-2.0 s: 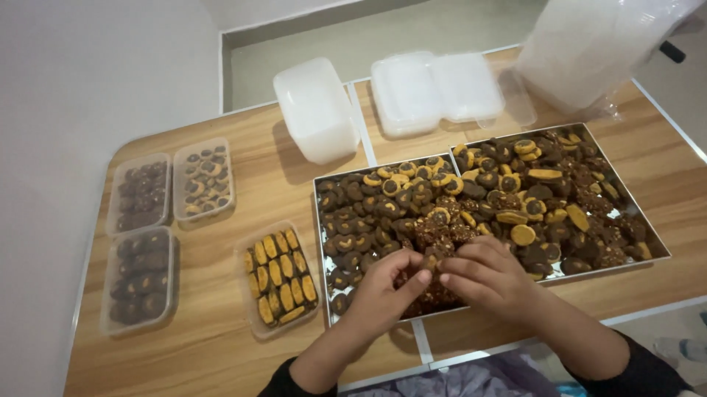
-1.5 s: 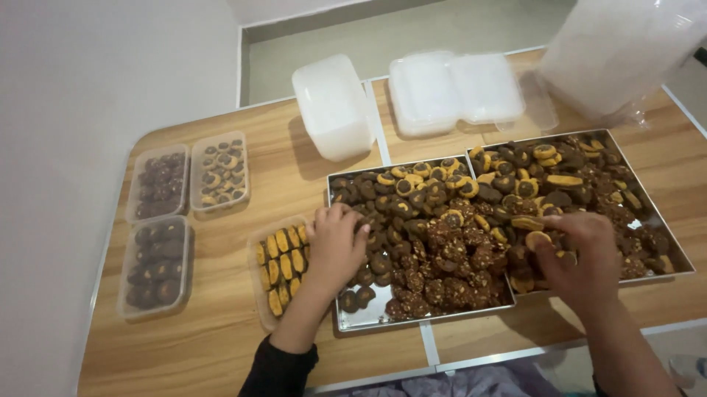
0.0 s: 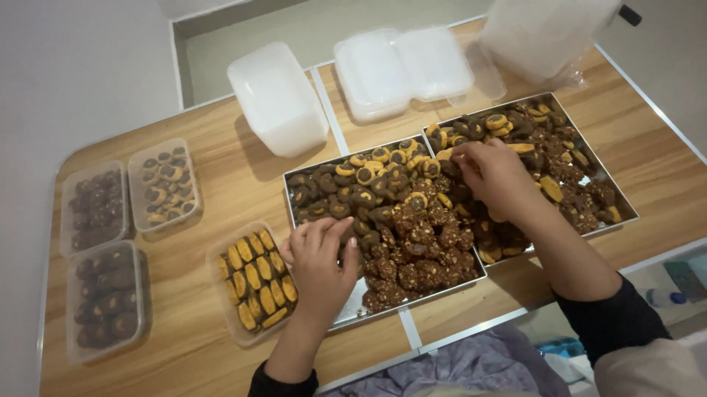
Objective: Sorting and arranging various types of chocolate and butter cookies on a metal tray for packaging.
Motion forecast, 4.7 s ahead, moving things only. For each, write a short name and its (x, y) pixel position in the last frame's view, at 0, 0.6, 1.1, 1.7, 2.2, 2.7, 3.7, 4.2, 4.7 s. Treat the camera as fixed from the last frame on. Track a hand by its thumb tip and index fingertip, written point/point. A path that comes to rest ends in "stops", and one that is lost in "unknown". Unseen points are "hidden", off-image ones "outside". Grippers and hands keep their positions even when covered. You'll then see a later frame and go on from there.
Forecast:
round chocolate cookie with nut: (451, 168) (454, 167) (387, 244) (289, 227) hidden hidden hidden hidden hidden
round chocolate cookie with nut: hidden hidden hidden hidden (514, 167) (513, 167) (417, 239) (388, 262) (328, 236)
left hand: (352, 240)/(351, 221) (356, 242)/(355, 225) (391, 265)/(383, 236) (304, 221)/(292, 213) (315, 230)/(306, 213) (366, 249)/(369, 239) (377, 264)/(376, 241) (396, 280)/(386, 245) (344, 239)/(331, 221)
right hand: (460, 170)/(455, 160) (454, 179)/(452, 154) (393, 251)/(381, 213) (486, 204)/(485, 184) (562, 197)/(560, 186) (520, 171)/(524, 160) (430, 253)/(424, 251) (407, 270)/(398, 266) (470, 220)/(473, 215)

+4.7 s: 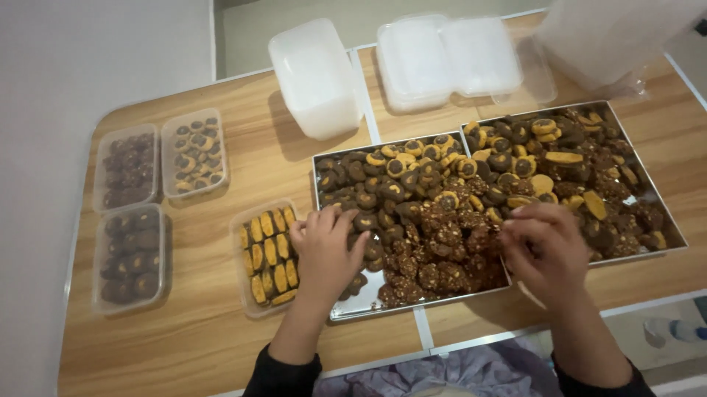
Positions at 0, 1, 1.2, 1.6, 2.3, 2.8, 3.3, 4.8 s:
round chocolate cookie with nut: hidden (561, 231) (560, 232) (539, 233) (517, 242) (520, 245) (416, 235) (364, 225)
left hand: (368, 232)/(357, 213) (367, 233)/(360, 213) (367, 233)/(361, 212) (368, 233)/(363, 214) (363, 231)/(363, 215) (364, 234)/(364, 217) (391, 260)/(381, 221) (350, 229)/(336, 203)
right hand: (505, 230)/(510, 225) (545, 232)/(550, 215) (547, 232)/(553, 223) (542, 240)/(536, 223) (512, 264)/(518, 235) (515, 263)/(526, 239) (414, 258)/(411, 218) (382, 194)/(379, 174)

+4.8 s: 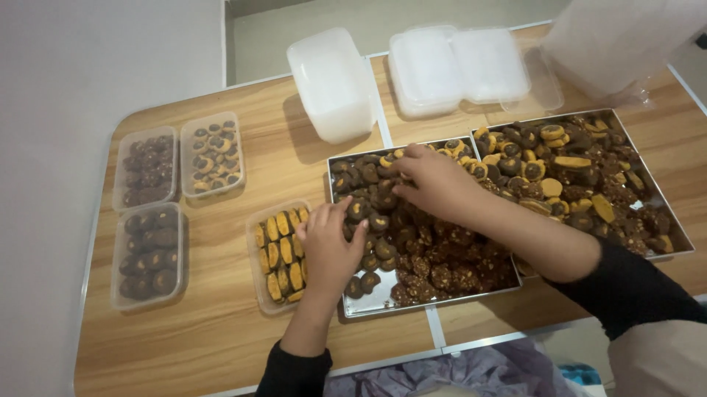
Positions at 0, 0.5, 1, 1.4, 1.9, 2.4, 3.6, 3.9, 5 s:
round yellow butter cookie: (547, 222) (547, 222) (547, 222) (545, 222) (575, 202) hidden hidden hidden hidden
round chocolate cookie with nut: hidden hidden hidden hidden hidden hidden (558, 248) (565, 243) (424, 254)
left hand: (365, 225)/(352, 200) (357, 221)/(354, 198) (362, 220)/(357, 200) (362, 222)/(359, 202) (362, 222)/(359, 203) (361, 221)/(357, 203) (361, 223)/(359, 203) (361, 222)/(358, 203) (418, 256)/(423, 248)
right hand: (396, 192)/(393, 173) (531, 184)/(529, 167) (548, 251)/(545, 241) (533, 238)/(555, 220) (562, 210)/(579, 193) (571, 202)/(570, 198) (556, 267)/(546, 237) (560, 256)/(555, 233) (439, 276)/(430, 267)

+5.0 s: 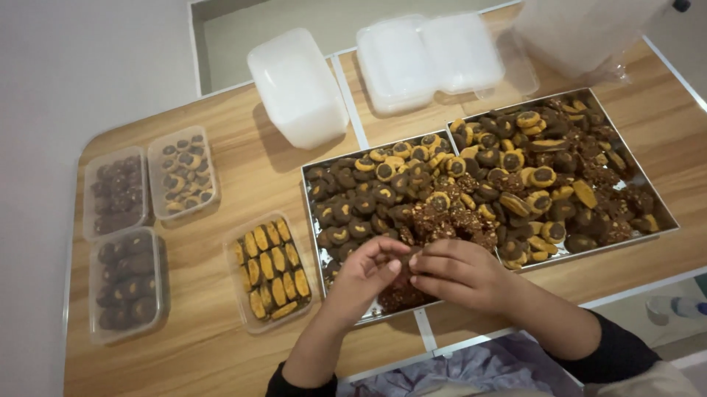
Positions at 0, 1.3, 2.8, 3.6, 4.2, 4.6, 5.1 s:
round chocolate cookie with nut: (407, 262) (438, 254) hidden hidden hidden hidden hidden
dark chocolate cookie: hidden hidden hidden hidden (556, 215) (553, 221) (532, 208)
left hand: (402, 264)/(407, 254) (367, 250)/(372, 244) (344, 236)/(348, 217) (344, 234)/(337, 211) (350, 235)/(337, 211) (352, 236)/(337, 210) (346, 233)/(338, 213)
right hand: (423, 286)/(413, 277) (450, 261)/(447, 264) (561, 213)/(563, 211) (594, 205)/(600, 184) (548, 222)/(563, 202) (544, 228)/(552, 215) (527, 222)/(541, 203)

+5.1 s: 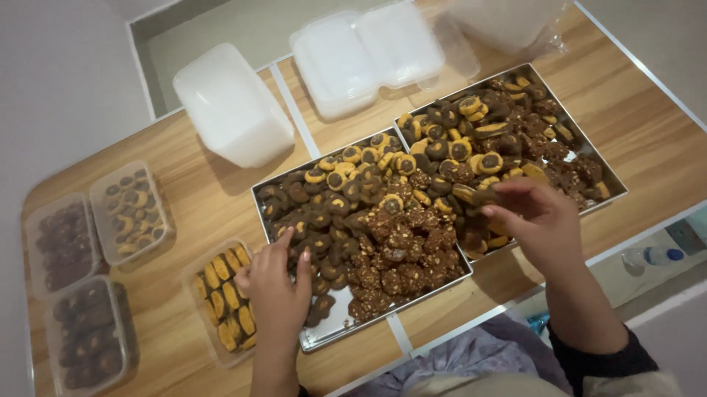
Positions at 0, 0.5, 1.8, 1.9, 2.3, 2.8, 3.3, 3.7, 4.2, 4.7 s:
dark chocolate cookie: (485, 197) (373, 206) hidden hidden hidden hidden hidden hidden hidden hidden
dark chocolate cookie: hidden hidden (421, 154) (421, 155) (390, 180) (350, 223) hidden hidden hidden hidden
right hand: (482, 211)/(493, 191) (380, 213)/(369, 193) (424, 171)/(421, 156) (425, 172)/(421, 161) (401, 193)/(388, 183) (357, 233)/(354, 217) (440, 187)/(437, 177) (435, 201)/(444, 175) (436, 192)/(447, 172) (439, 195)/(440, 171)

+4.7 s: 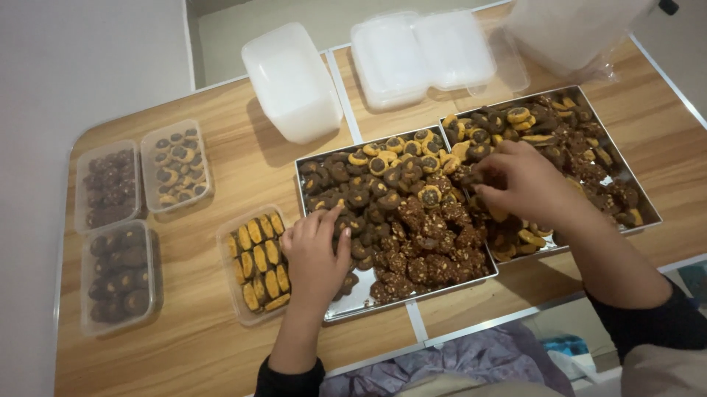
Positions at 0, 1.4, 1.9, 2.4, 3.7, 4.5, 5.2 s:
dark chocolate cookie: (473, 179) (356, 206) (354, 206) hidden hidden hidden hidden
left hand: (346, 232)/(340, 210) (345, 227)/(332, 210) (327, 218)/(320, 209) (334, 223)/(326, 211) (365, 242)/(356, 212) (387, 216)/(384, 181) (389, 216)/(389, 192)
right hand: (479, 192)/(481, 171) (355, 210)/(354, 196) (362, 220)/(360, 197) (474, 165)/(475, 147) (544, 192)/(536, 181) (571, 214)/(578, 201) (575, 212)/(577, 200)

